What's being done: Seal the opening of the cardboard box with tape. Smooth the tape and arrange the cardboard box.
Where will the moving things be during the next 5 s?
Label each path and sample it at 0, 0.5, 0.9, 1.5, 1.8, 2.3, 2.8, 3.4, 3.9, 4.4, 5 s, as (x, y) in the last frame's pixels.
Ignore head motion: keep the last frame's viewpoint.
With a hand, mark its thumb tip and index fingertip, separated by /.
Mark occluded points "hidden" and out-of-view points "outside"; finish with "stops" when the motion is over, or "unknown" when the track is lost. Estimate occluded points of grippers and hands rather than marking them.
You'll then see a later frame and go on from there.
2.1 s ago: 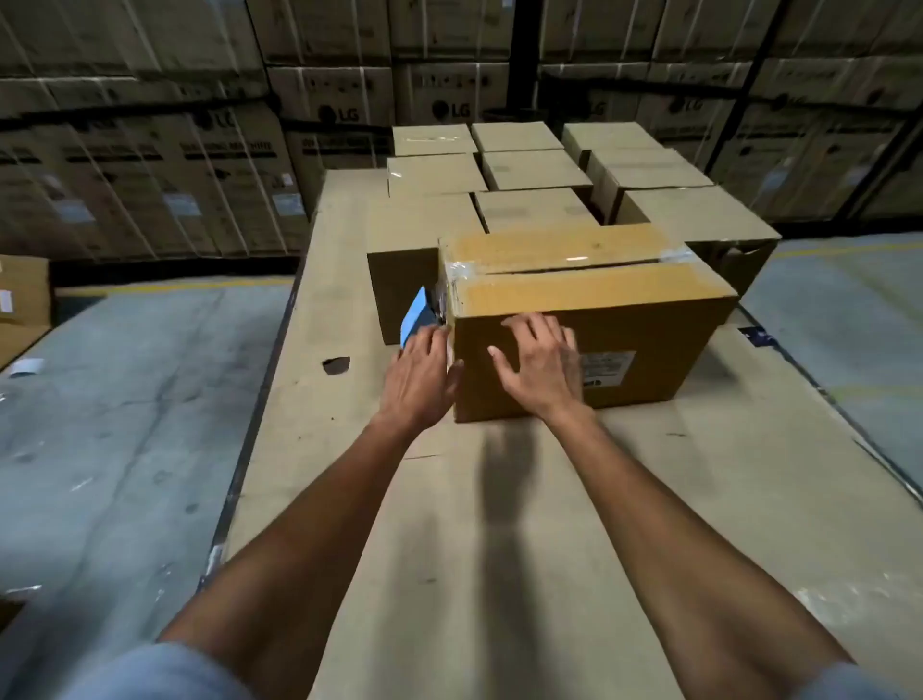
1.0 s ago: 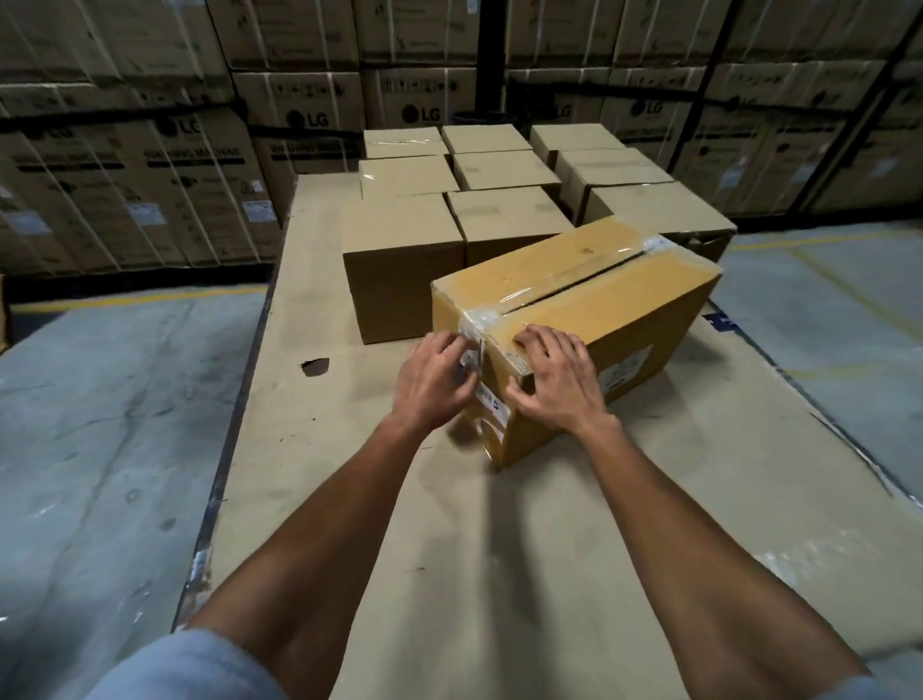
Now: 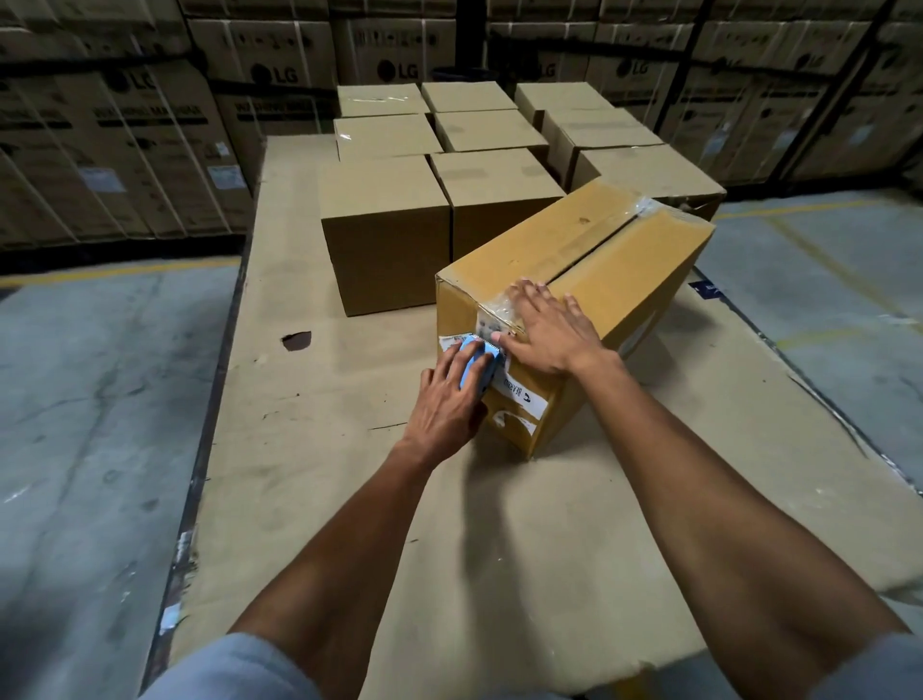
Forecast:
blue tape cutter with tape roll: (477, 365) (477, 360) (465, 361) (462, 367) (460, 368) (460, 403) (458, 381) (401, 415) (367, 408) (348, 427) (354, 421)
left hand: (480, 414)/(482, 357) (468, 398)/(483, 351) (465, 395)/(481, 349) (455, 397)/(479, 351) (453, 392)/(479, 349) (467, 411)/(481, 366) (457, 405)/(469, 363) (419, 366)/(433, 351) (400, 362)/(398, 343) (361, 442)/(364, 414) (379, 381)/(377, 355)
right hand: (492, 333)/(514, 280) (492, 328)/(508, 277) (493, 346)/(500, 282) (491, 352)/(499, 280) (490, 354)/(498, 278) (487, 366)/(497, 280) (486, 370)/(479, 283) (457, 393)/(433, 340) (431, 415)/(417, 378) (384, 445)/(373, 413) (403, 388)/(398, 350)

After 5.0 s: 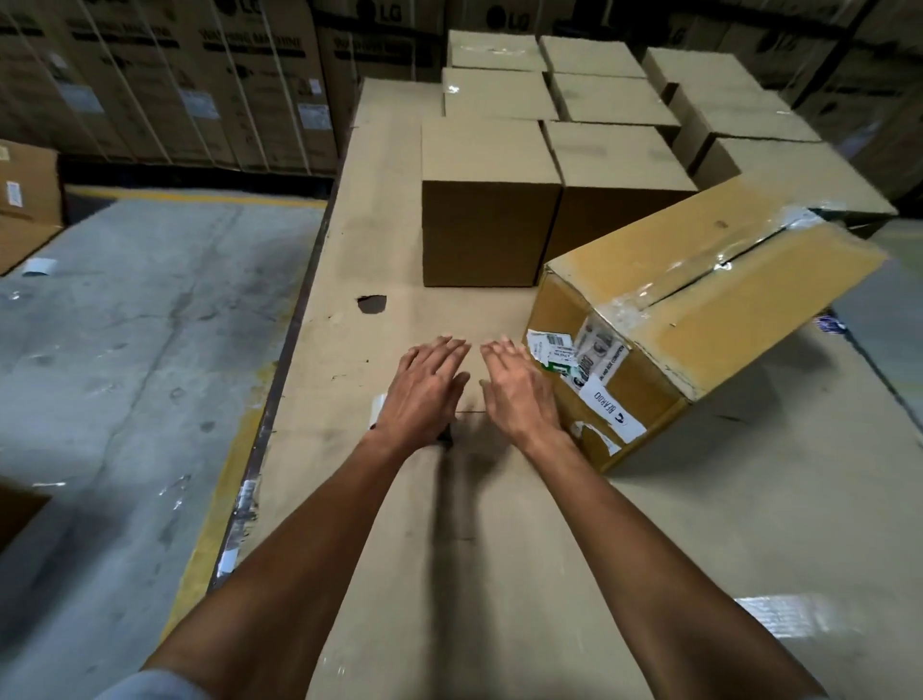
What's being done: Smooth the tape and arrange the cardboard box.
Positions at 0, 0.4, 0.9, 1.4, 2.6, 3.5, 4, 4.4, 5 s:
left hand: (462, 370)/(463, 342) (590, 309)/(595, 269) (597, 317)/(608, 282) (599, 322)/(616, 276) (583, 340)/(611, 279) (607, 322)/(624, 294) (601, 331)/(621, 294) (588, 331)/(618, 292) (580, 329)/(618, 291)
right hand: (485, 382)/(486, 340) (622, 315)/(642, 280) (608, 328)/(641, 291) (605, 336)/(645, 292) (592, 354)/(644, 292) (622, 326)/(640, 298) (606, 333)/(638, 299) (602, 352)/(636, 297) (600, 350)/(635, 296)

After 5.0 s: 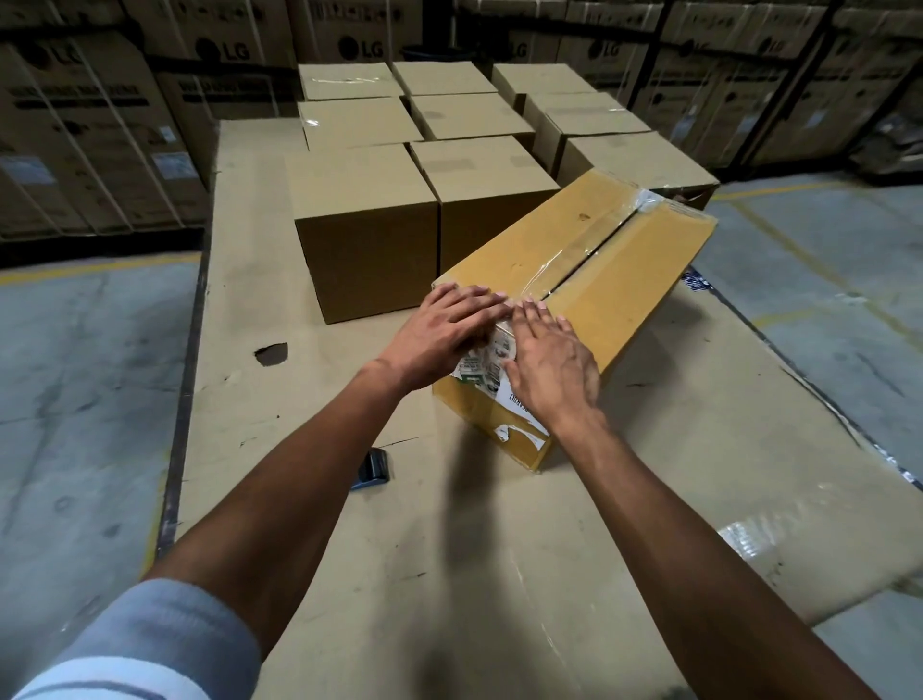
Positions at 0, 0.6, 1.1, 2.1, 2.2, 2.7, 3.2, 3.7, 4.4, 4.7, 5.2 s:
left hand: (481, 338)/(505, 296) (488, 340)/(505, 298) (495, 339)/(505, 299) (492, 330)/(504, 297) (490, 333)/(504, 297) (498, 329)/(506, 296) (509, 331)/(513, 293) (503, 342)/(507, 310) (502, 337)/(496, 307) (523, 341)/(501, 296) (515, 322)/(474, 275)
right hand: (502, 355)/(522, 297) (505, 357)/(521, 300) (505, 346)/(522, 300) (502, 349)/(523, 300) (501, 353)/(521, 299) (510, 354)/(520, 313) (512, 342)/(527, 291) (520, 346)/(520, 313) (517, 341)/(525, 302) (523, 343)/(520, 304) (527, 341)/(523, 302)

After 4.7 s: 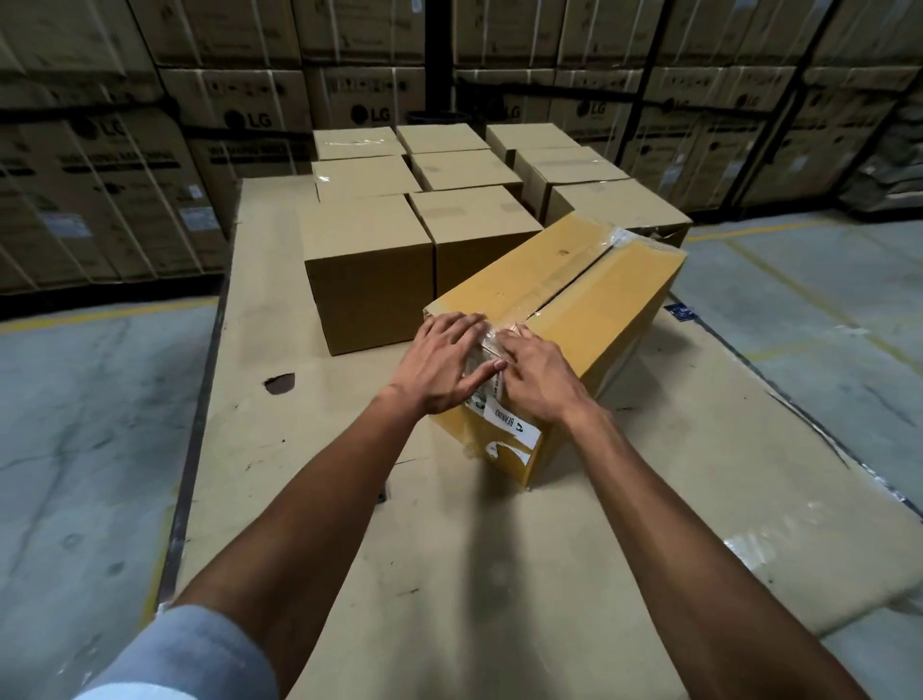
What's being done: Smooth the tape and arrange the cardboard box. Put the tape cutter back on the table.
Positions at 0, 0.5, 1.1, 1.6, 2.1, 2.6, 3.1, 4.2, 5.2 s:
yellow-brown labeled cardboard box: (552, 332) (554, 343) (551, 338) (529, 324) (502, 315) (500, 308) (523, 304) stops
blue tape cutter with tape roll: (379, 494) (379, 494) (379, 494) (379, 494) (379, 494) (379, 494) (379, 494) (345, 482) (348, 481)
left hand: (501, 360)/(484, 322) (493, 342)/(459, 304) (557, 383)/(504, 316) (538, 352)/(529, 291) (507, 348)/(512, 285) (481, 347)/(495, 285) (371, 439)/(356, 403) (346, 472)/(332, 448) (346, 472)/(332, 444)
right hand: (502, 362)/(500, 328) (505, 360)/(502, 325) (565, 370)/(561, 309) (586, 338)/(599, 278) (557, 325)/(575, 272) (549, 333)/(562, 285) (441, 435)/(437, 416) (373, 476)/(379, 484) (392, 479)/(387, 473)

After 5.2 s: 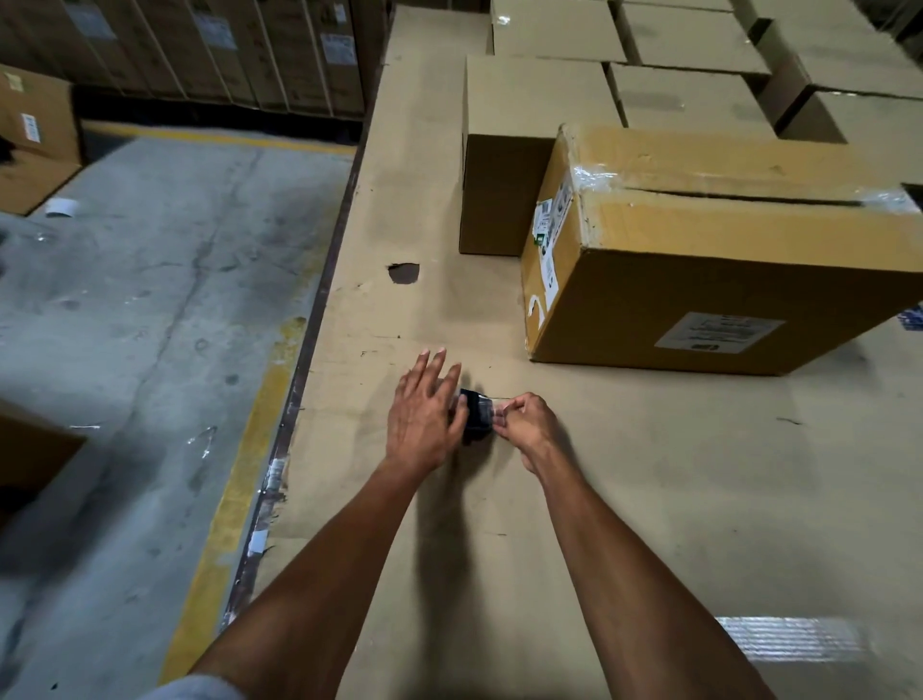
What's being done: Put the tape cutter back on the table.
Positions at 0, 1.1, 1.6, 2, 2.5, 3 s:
blue tape cutter with tape roll: (467, 414) (452, 380) (445, 317) (441, 284) (434, 282) (459, 307)
left hand: (462, 399)/(453, 363) (435, 394)/(448, 347) (417, 334)/(445, 302) (424, 307)/(445, 275) (426, 312)/(436, 266) (588, 299)/(609, 239)
right hand: (503, 417)/(501, 412) (500, 383)/(500, 378) (485, 314)/(481, 318) (498, 291)/(488, 291) (501, 282)/(491, 274) (679, 290)/(698, 244)

